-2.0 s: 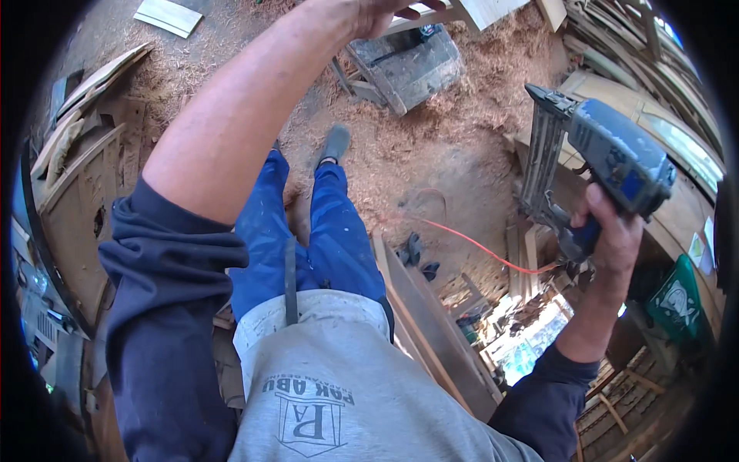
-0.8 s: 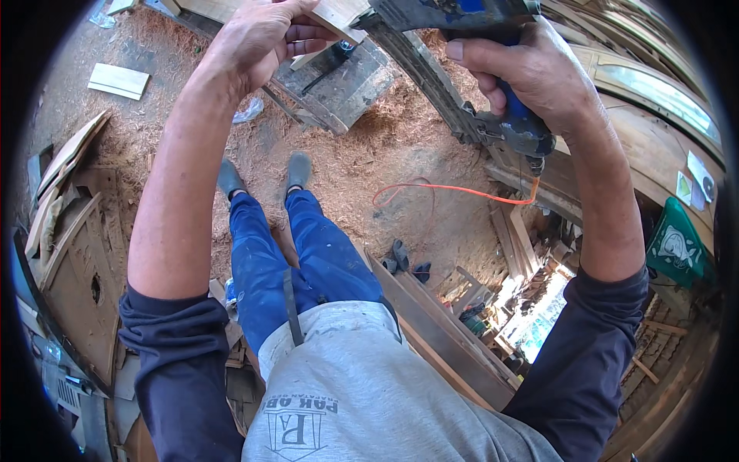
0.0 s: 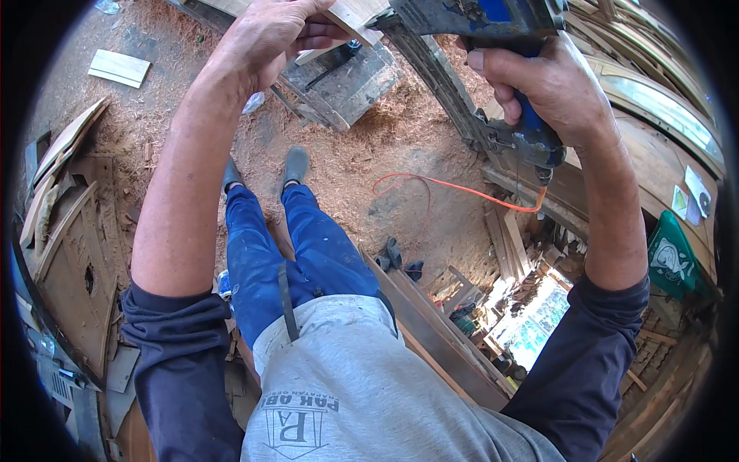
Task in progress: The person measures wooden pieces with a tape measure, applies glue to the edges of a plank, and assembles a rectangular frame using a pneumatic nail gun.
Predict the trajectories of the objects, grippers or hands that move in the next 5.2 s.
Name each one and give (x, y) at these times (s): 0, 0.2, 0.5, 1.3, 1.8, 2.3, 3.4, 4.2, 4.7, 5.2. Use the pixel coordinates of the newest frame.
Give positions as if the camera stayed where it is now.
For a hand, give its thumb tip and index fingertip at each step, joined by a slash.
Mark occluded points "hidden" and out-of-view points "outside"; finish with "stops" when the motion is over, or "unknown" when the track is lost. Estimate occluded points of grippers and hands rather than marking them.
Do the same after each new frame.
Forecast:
rectangular wooden frame: (346, 21) (343, 23) (341, 25) (347, 19) (323, 18) outside hidden hidden hidden hidden
left hand: outside/(336, 1) outside/(332, 6) outside/(325, 17) outside/(324, 23) outside outside unknown

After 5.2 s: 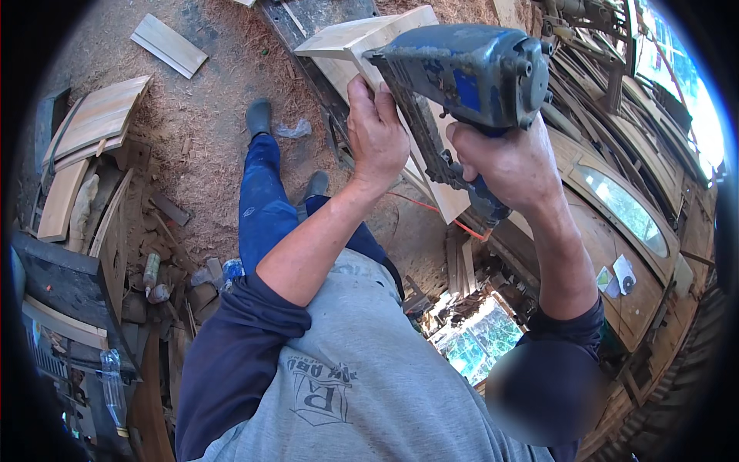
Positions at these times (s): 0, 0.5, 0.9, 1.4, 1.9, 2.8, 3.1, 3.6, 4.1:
blue pneumatic nail gun: (458, 87) (464, 92) (465, 90) (463, 88) (465, 89) (479, 227) (416, 182) (413, 166) (397, 156)
rectangular wooden frame: (381, 75) (383, 75) (382, 75) (378, 76) (380, 76) (423, 135) (328, 152) (322, 190) (333, 196)
left hand: (385, 82)/(382, 80) (380, 85)/(387, 95) (382, 82)/(386, 96) (381, 84)/(386, 94) (381, 85)/(386, 91) (383, 99)/(387, 87) (241, 164)/(249, 133) (234, 236)/(247, 236) (258, 204)/(267, 207)
right hand: (459, 132)/(459, 124) (458, 132)/(459, 128) (458, 132)/(457, 120) (459, 131)/(459, 123) (456, 131)/(455, 118) (462, 233)/(474, 220) (404, 188)/(423, 183) (387, 164)/(396, 168) (389, 164)/(395, 165)

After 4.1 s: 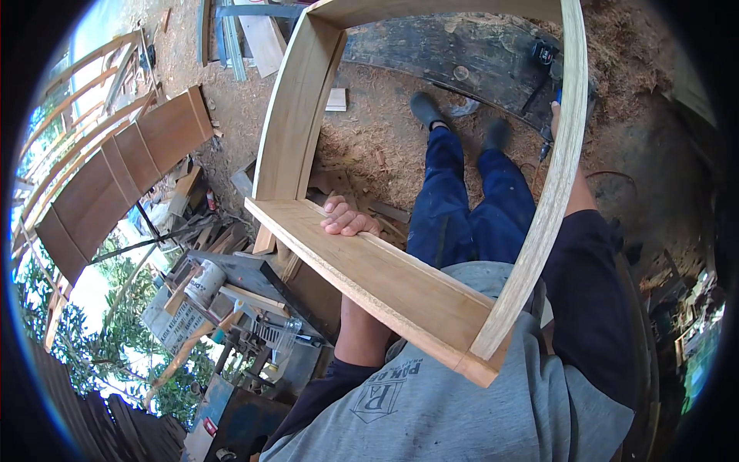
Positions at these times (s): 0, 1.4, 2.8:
blue pneumatic nail gun: (557, 87) hidden (392, 130)
rectangular wooden frame: (421, 173) (359, 95) (191, 121)
left hand: (322, 209)/(324, 210) (261, 254)/(292, 209) (206, 192)/(207, 177)
right hand: (556, 100)/(566, 98) (558, 177)/(526, 140) (233, 46)/(232, 9)

